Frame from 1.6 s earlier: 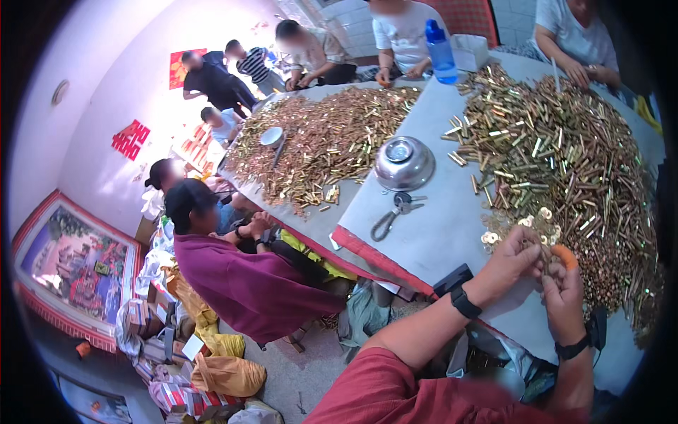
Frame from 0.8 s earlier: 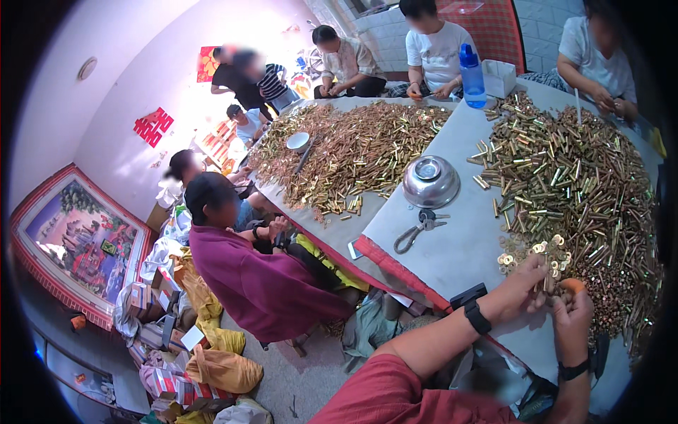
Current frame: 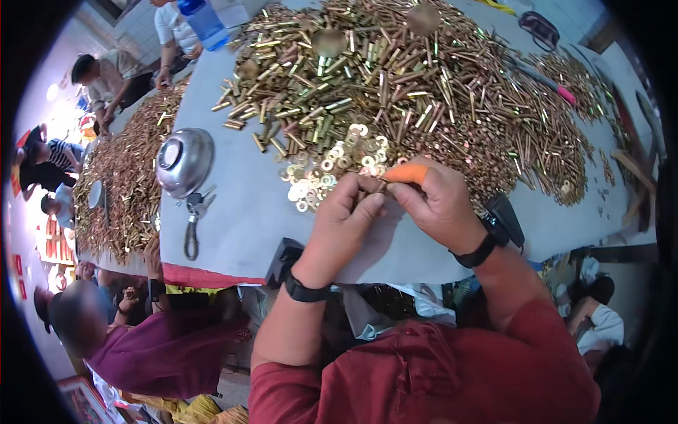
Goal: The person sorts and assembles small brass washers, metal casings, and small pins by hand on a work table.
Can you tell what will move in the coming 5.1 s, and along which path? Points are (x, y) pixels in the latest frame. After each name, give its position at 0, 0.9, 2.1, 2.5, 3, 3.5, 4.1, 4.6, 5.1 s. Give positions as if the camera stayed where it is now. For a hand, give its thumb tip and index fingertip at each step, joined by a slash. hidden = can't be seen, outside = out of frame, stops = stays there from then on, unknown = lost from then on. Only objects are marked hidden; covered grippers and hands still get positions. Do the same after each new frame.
brass sleeve with bolt: (379, 188) (362, 185) (385, 207) (391, 204) (381, 192) (382, 187) (389, 297) hidden hidden
brass sleeve casing: hidden hidden hidden hidden hidden hidden (367, 208) (369, 203) (361, 186)
threaded brass pin: hidden hidden hidden hidden hidden hidden (442, 145) (401, 184) (397, 191)
small brass hex nut: hidden hidden (390, 207) (392, 202) (379, 189) (379, 186) hidden hidden hidden
left hand: (380, 198)/(379, 196) (356, 190)/(357, 189) (382, 215)/(377, 215) (388, 209)/(383, 207) (374, 199)/(375, 198) (374, 198)/(374, 198) (366, 193)/(387, 187) (363, 197)/(364, 177) (341, 182)/(344, 177)
right hand: (395, 188)/(394, 176) (383, 197)/(384, 182) (404, 208)/(395, 198) (391, 200)/(403, 196) (404, 189)/(392, 197) (403, 188)/(390, 191) (451, 150)/(447, 137) (413, 181)/(403, 161) (407, 194)/(405, 178)

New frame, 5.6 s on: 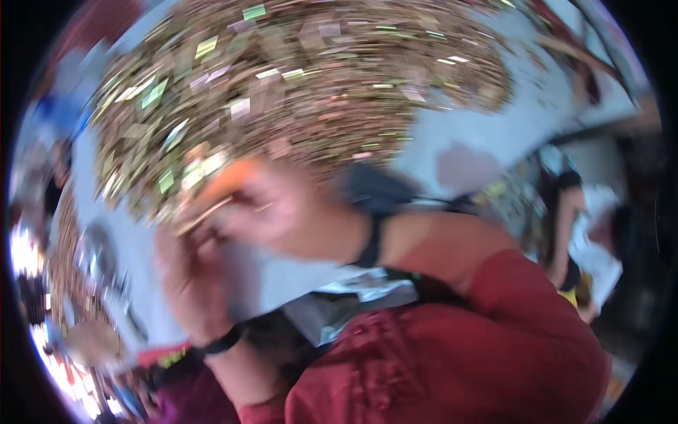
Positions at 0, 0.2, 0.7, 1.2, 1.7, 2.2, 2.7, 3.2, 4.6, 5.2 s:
brass sleeve casing: (184, 228) (183, 229) (179, 230) (176, 232) (222, 222) (240, 217) (222, 221) (238, 216) (222, 222) (255, 233)
threaded brass pin: (210, 212) (202, 215) (185, 223) (171, 229) (220, 218) (241, 214) (222, 218) (238, 214) (221, 220) (256, 232)
flat brass washer: hidden hidden hidden hidden hidden (235, 213) (222, 216) (239, 214) (221, 218) (233, 221)
left hand: (165, 245)/(173, 224) (141, 260)/(150, 231) (160, 253)/(170, 232) (163, 234)/(173, 215) (223, 228)/(234, 212) (239, 226)/(246, 215) (222, 231)/(230, 224) (236, 224)/(241, 222) (217, 230)/(222, 222) (257, 241)/(250, 235)
right hand: (213, 216)/(203, 203) (187, 248)/(198, 231) (206, 263)/(225, 249) (286, 210)/(280, 195) (266, 155)/(271, 145) (243, 194)/(234, 185) (272, 164)/(247, 146) (290, 163)/(278, 151) (277, 235)/(264, 226) (260, 231)/(253, 214)

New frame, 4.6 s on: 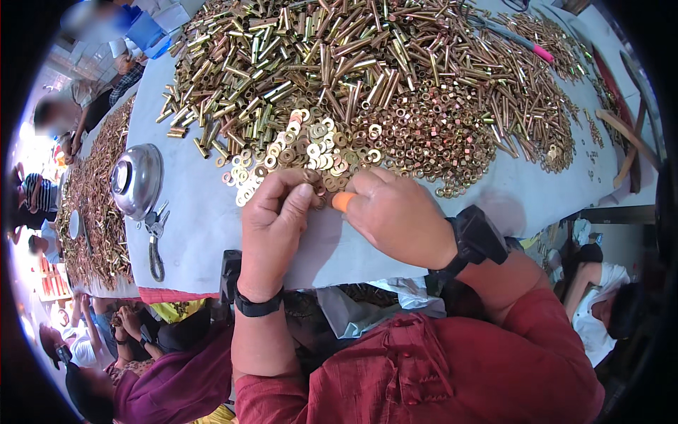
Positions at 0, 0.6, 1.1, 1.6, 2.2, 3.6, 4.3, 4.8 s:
brass sleeve casing: (314, 183) (340, 205) (331, 193) (320, 193) (338, 205) (337, 193) (353, 254) hidden
threaded brass pin: (314, 181) (343, 204) (332, 191) (321, 191) (339, 204) (338, 192) (357, 253) hidden
flat brass washer: (314, 179) (323, 186) (332, 191) (321, 191) hidden (336, 193) (354, 252) hidden
small brass hex nut: hidden hidden hidden hidden (342, 202) (339, 191) (358, 253) hidden
left hand: (306, 189)/(312, 183) (341, 212)/(335, 205) (330, 200)/(327, 198) (316, 201)/(315, 201) (336, 215)/(332, 209) (332, 204)/(327, 206) (350, 264)/(346, 257) (322, 292)/(312, 280)
right hand: (357, 214)/(350, 201) (353, 203)/(351, 186) (360, 179)/(353, 162) (356, 206)/(352, 189) (350, 204)/(349, 187) (354, 172)/(347, 181) (374, 260)/(367, 239) (416, 304)/(416, 276)

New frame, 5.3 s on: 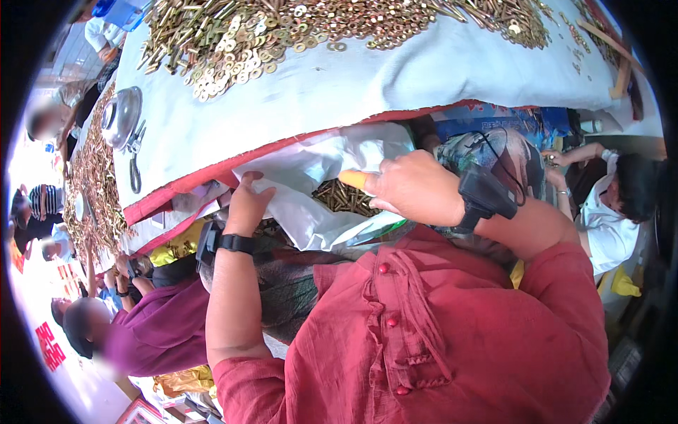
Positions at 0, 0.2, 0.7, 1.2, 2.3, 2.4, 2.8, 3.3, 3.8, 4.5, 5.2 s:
white plastic sack of bolts: (326, 191) (335, 189) (369, 183) (337, 176) stops
handful of brass sleeve casings: hidden hidden hidden hidden hidden hidden hidden (219, 33) (197, 48) (198, 57) (232, 42)
left hand: (271, 189)/(260, 176) (275, 198)/(272, 186) (325, 246)/(330, 211) (331, 247)/(331, 214) (217, 33)/(196, 24) (211, 41)/(196, 32) (196, 67)/(188, 60) (236, 34)/(225, 19) (206, 34)/(198, 32) (166, 37)/(192, 33) (199, 33)/(224, 20)
right hand: (379, 198)/(370, 176) (382, 179)/(385, 171) (409, 161)/(416, 147) (357, 181)/(352, 167) outside outside outside outside outside outside (281, 40)/(276, 34)

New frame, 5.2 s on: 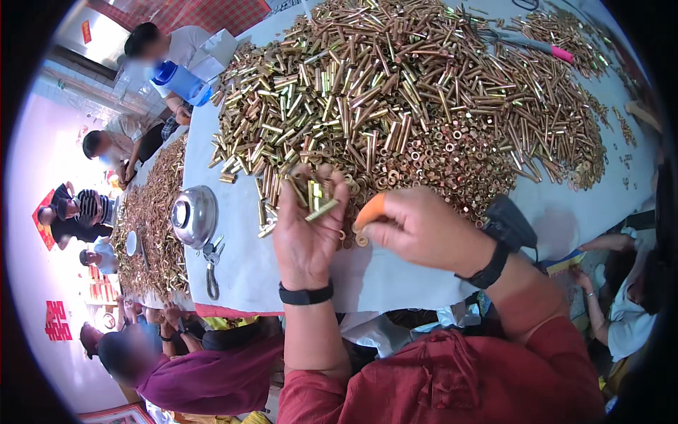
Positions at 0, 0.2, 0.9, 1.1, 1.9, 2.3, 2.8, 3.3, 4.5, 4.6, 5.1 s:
handful of brass sleeve casings: (317, 200) (330, 205) (340, 205) (343, 205) (349, 199) (342, 206) (309, 222) (328, 210) (326, 214) (323, 215) (313, 227)
threaded brass pin: hidden hidden hidden hidden hidden hidden hidden hidden (433, 111) (408, 141) (356, 211)
left hand: (281, 183)/(306, 170) (297, 190)/(325, 182) (334, 202)/(335, 181) (302, 191)/(333, 183) (353, 202)/(352, 169) (327, 197)/(333, 170) (289, 194)/(299, 196) (339, 201)/(342, 191) (349, 211)/(335, 198) (349, 213)/(333, 200) (311, 207)/(316, 195)
right hand: (371, 227)/(366, 215) (345, 236)/(341, 226) (357, 214)/(359, 195) (359, 202)/(360, 181) (367, 194)/(357, 169) (378, 186)/(361, 158) (392, 177)/(386, 163) (353, 214)/(346, 197) (446, 115)/(445, 106) (420, 133)/(420, 124) (368, 209)/(363, 194)

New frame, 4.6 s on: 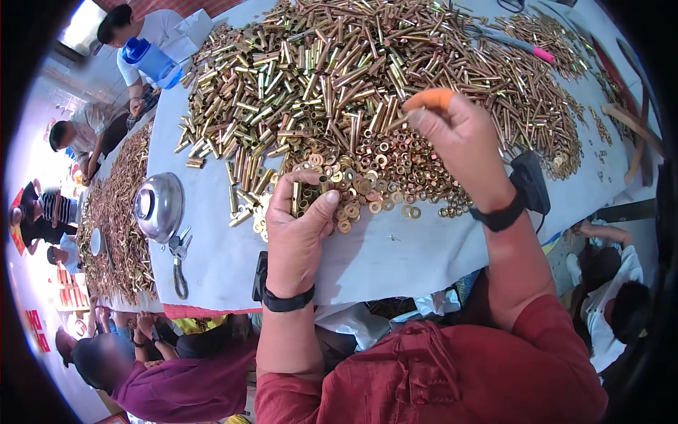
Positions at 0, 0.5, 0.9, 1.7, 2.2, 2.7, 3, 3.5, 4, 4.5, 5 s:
handful of brass sleeve casings: (306, 197) (296, 209) (293, 214) (295, 211) (333, 212) (324, 213) (313, 213) (344, 199) (347, 199) stops
threaded brass pin: (400, 121) (347, 191) (347, 181) (308, 191) (356, 199) (354, 199) (343, 200) (357, 198) (371, 195) (373, 206) (371, 203)
left hand: (334, 195)/(317, 181) (295, 187)/(300, 175) (285, 188)/(293, 179) (299, 186)/(298, 183) (359, 215)/(348, 207) (354, 209)/(347, 201) (345, 207)/(338, 199) (366, 207)/(360, 191) (370, 207)/(359, 197) stops
right hand: (414, 113)/(413, 105) (361, 187)/(354, 172) (362, 188)/(355, 170) (362, 224)/(363, 209) (368, 188)/(366, 179) (368, 196)/(361, 179) (404, 184)/(396, 168) (396, 187)/(392, 180) (387, 195)/(378, 187) (375, 201)/(395, 189) (383, 196)/(388, 190)

